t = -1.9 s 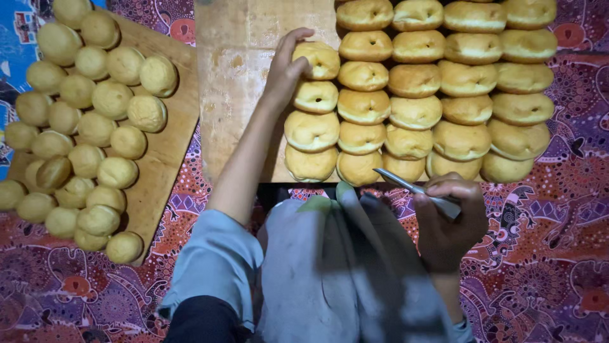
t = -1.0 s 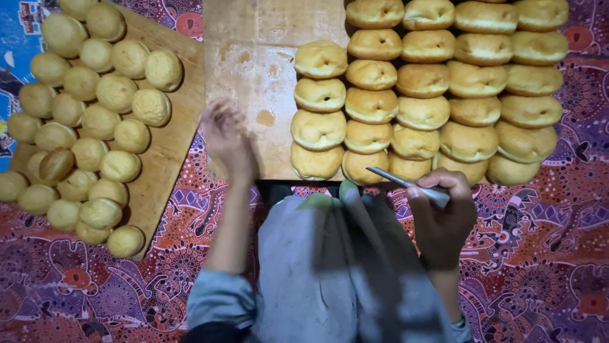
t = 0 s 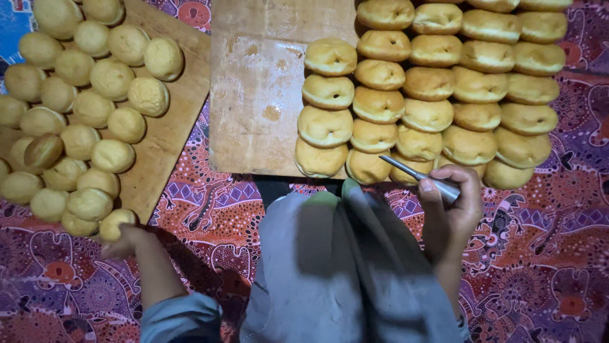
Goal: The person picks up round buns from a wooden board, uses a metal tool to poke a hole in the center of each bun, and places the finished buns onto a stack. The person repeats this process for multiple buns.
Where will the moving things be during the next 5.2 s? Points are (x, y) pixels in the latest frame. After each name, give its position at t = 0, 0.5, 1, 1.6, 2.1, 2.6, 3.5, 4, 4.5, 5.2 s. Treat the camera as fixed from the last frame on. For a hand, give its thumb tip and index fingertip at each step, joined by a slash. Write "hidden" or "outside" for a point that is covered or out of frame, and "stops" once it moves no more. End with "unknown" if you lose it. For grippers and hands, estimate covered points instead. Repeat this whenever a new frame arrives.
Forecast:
tapered metal poking tool: (422, 178) (397, 185) (387, 179) (377, 183) (385, 182) (388, 185) (427, 164) (421, 161) stops
round golden bun: (116, 225) (210, 161) (334, 169) (348, 172) (351, 171) (351, 176) (337, 32) (342, 28) (340, 32) (340, 32)
left hand: (119, 224)/(102, 245) (192, 180)/(192, 147) (316, 157)/(310, 119) (356, 168)/(348, 144) (348, 160)/(345, 142) (356, 161)/(357, 145) (318, 38)/(331, 17) (326, 46)/(326, 9) (345, 104)/(315, 53) (333, 76)/(299, 28)
right hand: (424, 183)/(438, 178) (395, 187)/(413, 180) (393, 181)/(398, 185) (381, 163)/(383, 174) (387, 171)/(391, 184) (379, 161)/(377, 164) (461, 157)/(445, 164) (454, 151)/(439, 161) stops

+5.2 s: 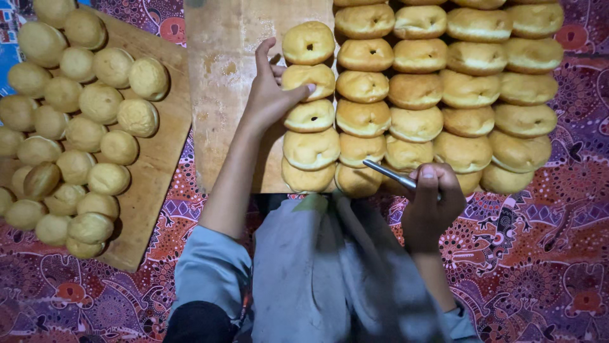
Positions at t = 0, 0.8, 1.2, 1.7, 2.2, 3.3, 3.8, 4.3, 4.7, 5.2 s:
tapered metal poking tool: (400, 178) (394, 179) (355, 165) (343, 167) (319, 173) hidden outside hidden hidden hidden
round golden bun: (308, 44) (312, 52) (316, 28) stops
round pale yellow bun: (148, 78) (148, 78) (148, 78) (146, 79) (230, 132) (337, 328) outside (450, 301) (385, 283) (311, 241)
left hand: (310, 88)/(271, 40) (303, 36)/(286, 12) (120, 119)/(111, 118) (162, 84)/(131, 82) (206, 129)/(213, 107) (336, 250)/(335, 189) outside (467, 242)/(461, 198) (360, 234)/(366, 197) (275, 197)/(292, 170)
right hand: (430, 169)/(417, 178) (425, 170)/(413, 182) (367, 173)/(370, 165) (356, 164)/(352, 164) (340, 155)/(328, 165) (400, 278)/(405, 281) outside (541, 282)/(506, 261) (437, 300)/(447, 301) (296, 252)/(317, 247)

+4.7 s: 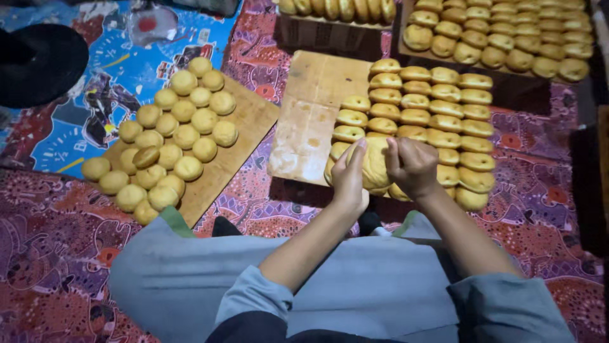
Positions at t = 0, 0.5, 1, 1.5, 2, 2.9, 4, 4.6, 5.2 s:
tapered metal poking tool: hidden hidden (323, 129) (329, 126) (322, 132) (302, 130) (366, 144) hidden hidden
round pale yellow bun: (371, 163) (336, 160) (305, 146) (295, 156) (300, 159) stops
round golden bun: (164, 197) (164, 197) (164, 197) (164, 197) (164, 197) (151, 183) (338, 130) (378, 155) (365, 153)
left hand: (361, 147)/(365, 139) (320, 143)/(329, 137) (315, 164)/(311, 127) (290, 175)/(307, 150) (300, 180)/(299, 145) (152, 184)/(128, 198) (325, 119)/(333, 110) (371, 132)/(383, 130) (359, 136)/(368, 131)
right hand: (390, 138)/(395, 151) (334, 137)/(342, 143) (325, 105)/(334, 114) (330, 107)/(342, 114) (321, 117)/(333, 122) (305, 135)/(313, 130) (374, 143)/(379, 147) (384, 145)/(391, 157) (373, 142)/(376, 148)

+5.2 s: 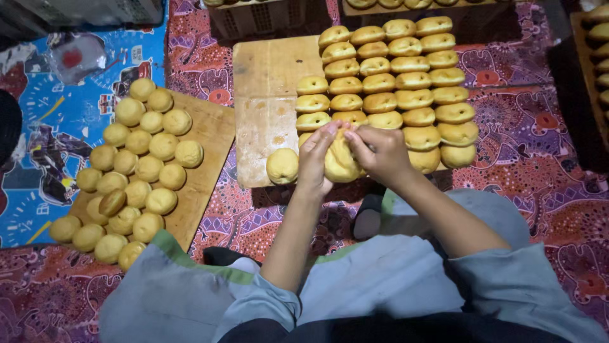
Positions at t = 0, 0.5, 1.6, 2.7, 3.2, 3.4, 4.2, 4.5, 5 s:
tapered metal poking tool: hidden hidden (382, 109) (361, 113) (341, 118) (335, 118) (309, 132) (312, 129) (301, 147)
round golden bun: (343, 156) (324, 157) (254, 167) (235, 170) stops
round golden bun: (132, 255) (132, 255) (132, 255) (132, 255) (132, 255) (132, 255) (215, 236) (204, 217) (251, 143)
wooden board of plain buns: (150, 178) (150, 178) (150, 178) (150, 178) (161, 188) (156, 177) (190, 170) stops
left hand: (333, 131)/(341, 123) (317, 135)/(321, 124) (261, 182)/(266, 158) (185, 204)/(172, 209) (204, 206)/(192, 215) (203, 207)/(192, 218) (219, 223)/(209, 239) (208, 212)/(199, 231) (241, 140)/(246, 125)
right hand: (349, 135)/(354, 140) (331, 136)/(340, 144) (394, 83)/(404, 98) (367, 86)/(377, 100) (340, 97)/(355, 107) (337, 96)/(353, 109) (309, 109)/(326, 123) (314, 106)/(327, 117) (305, 148)/(308, 144)

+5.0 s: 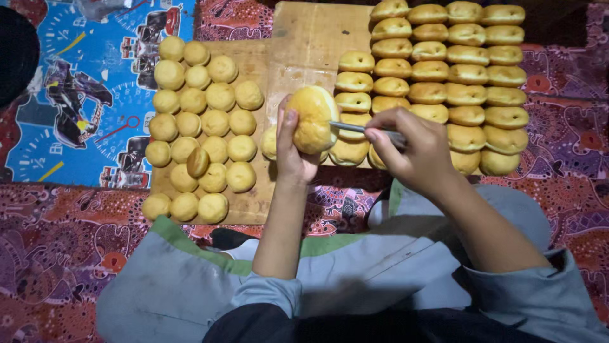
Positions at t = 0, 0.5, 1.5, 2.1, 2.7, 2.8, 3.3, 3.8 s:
tapered metal poking tool: (366, 131) (368, 152) (397, 153) hidden hidden hidden (414, 130) (466, 122)
round golden bun: (312, 119) (334, 138) (352, 155) (359, 152) (351, 142) (351, 140) (348, 138) (317, 97)
left hand: (290, 111)/(294, 94) (322, 136)/(323, 105) (354, 139)/(352, 116) (349, 127)/(355, 113) (329, 124)/(337, 108) (327, 123)/(333, 104) (350, 172)/(344, 115) (317, 120)/(307, 86)
right hand: (371, 132)/(375, 127) (379, 151)/(393, 159) (371, 139)/(378, 154) (371, 123)/(382, 135) (356, 111)/(369, 126) (357, 107)/(370, 124) (408, 135)/(419, 124) (461, 118)/(478, 119)

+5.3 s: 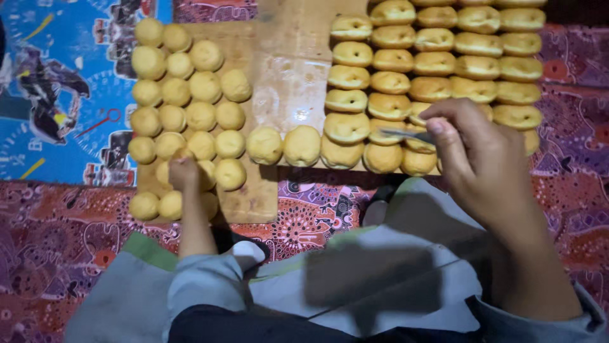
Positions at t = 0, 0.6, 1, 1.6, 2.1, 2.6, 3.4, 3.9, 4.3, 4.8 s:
tapered metal poking tool: (411, 134) (339, 135) (321, 142) (398, 128) (394, 163) (381, 181) (403, 182) (392, 176) hidden hidden
bun with browned underside: (184, 158) (178, 163) (175, 136) (323, 182) (340, 217) (351, 234) (359, 226) (364, 224) (359, 209) (379, 176)
left hand: (185, 156)/(182, 162) (198, 153)/(167, 162) (189, 136)/(181, 124) (292, 130)/(330, 112) (296, 132)/(320, 104) (333, 160)/(340, 131) (359, 163)/(358, 135) (347, 152)/(350, 130) (334, 146)/(339, 129) (396, 184)/(364, 130)
right hand: (436, 123)/(432, 118) (346, 114)/(354, 116) (323, 150)/(329, 137) (399, 123)/(406, 119) (401, 159)/(411, 159) (396, 163)/(400, 177) (371, 169)/(376, 179) (358, 164)/(366, 169) (350, 158)/(361, 165) (378, 127)/(393, 140)

